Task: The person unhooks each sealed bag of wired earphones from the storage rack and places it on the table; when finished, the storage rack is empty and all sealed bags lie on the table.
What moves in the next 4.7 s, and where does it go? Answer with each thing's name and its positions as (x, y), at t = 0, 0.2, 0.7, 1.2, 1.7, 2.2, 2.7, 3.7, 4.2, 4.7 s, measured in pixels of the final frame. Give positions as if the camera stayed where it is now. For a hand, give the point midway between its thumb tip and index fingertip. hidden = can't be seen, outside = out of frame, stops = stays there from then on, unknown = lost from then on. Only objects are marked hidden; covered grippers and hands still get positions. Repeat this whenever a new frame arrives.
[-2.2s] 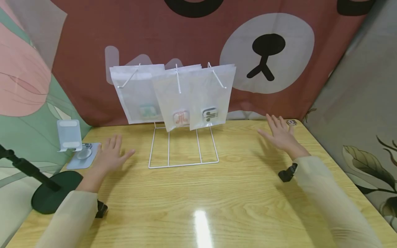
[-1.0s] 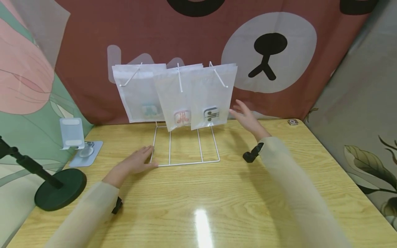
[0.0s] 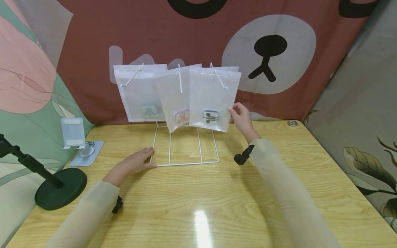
sealed bag of black earphones: (213, 100) (214, 99) (219, 104) (223, 113) (228, 119) (234, 125) (265, 124) (248, 142) (243, 143) (243, 144)
right hand: (231, 108) (234, 107) (239, 112) (245, 120) (253, 126) (261, 128) (286, 132) (266, 142) (260, 141) (262, 141)

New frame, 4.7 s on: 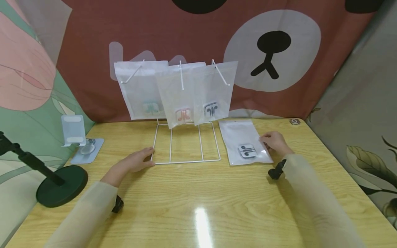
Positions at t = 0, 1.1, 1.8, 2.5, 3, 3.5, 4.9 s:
sealed bag of black earphones: (214, 94) (214, 94) (213, 94) (217, 96) (221, 102) (225, 109) (268, 121)
right hand: (263, 139) (239, 91) (231, 97) (235, 101) (239, 107) (244, 114) (289, 126)

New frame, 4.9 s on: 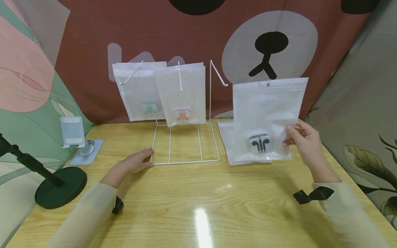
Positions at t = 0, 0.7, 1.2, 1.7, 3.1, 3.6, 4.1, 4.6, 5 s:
sealed bag of black earphones: (266, 121) (296, 133) (293, 140) (291, 146) stops
right hand: (287, 125) (318, 136) unknown

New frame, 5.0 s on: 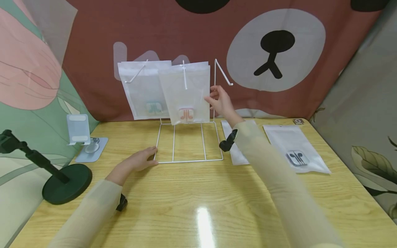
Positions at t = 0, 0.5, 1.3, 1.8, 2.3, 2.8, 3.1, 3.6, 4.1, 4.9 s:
sealed bag of pink earphones: (185, 95) (187, 97) (189, 98) (191, 105) (192, 114) (193, 121) (192, 124) (207, 133) (239, 141) (297, 165)
right hand: (208, 93) (205, 97) (208, 97) (209, 105) (212, 112) (215, 121) (216, 124) (233, 134) (265, 143) (326, 162)

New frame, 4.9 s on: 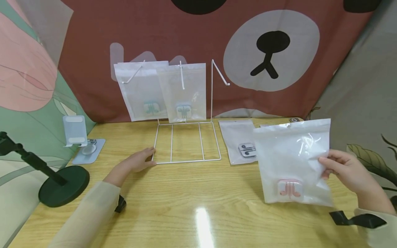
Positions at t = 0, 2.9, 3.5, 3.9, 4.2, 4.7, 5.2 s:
sealed bag of pink earphones: (293, 163) (328, 209) stops
right hand: (321, 161) (337, 163) (267, 116) (234, 106) (218, 98) (206, 91) (202, 93)

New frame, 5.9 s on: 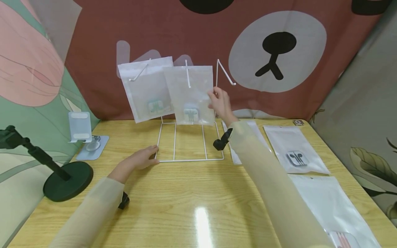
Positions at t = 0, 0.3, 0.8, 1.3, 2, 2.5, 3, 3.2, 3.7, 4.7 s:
sealed bag of light blue earphones: (190, 95) (191, 98) (191, 105) (193, 114) (194, 122) (202, 134) (226, 153) (235, 158) (253, 171) (265, 209)
right hand: (212, 94) (213, 97) (212, 102) (216, 111) (219, 120) (227, 131) (249, 148) (257, 151) (275, 164) (292, 200)

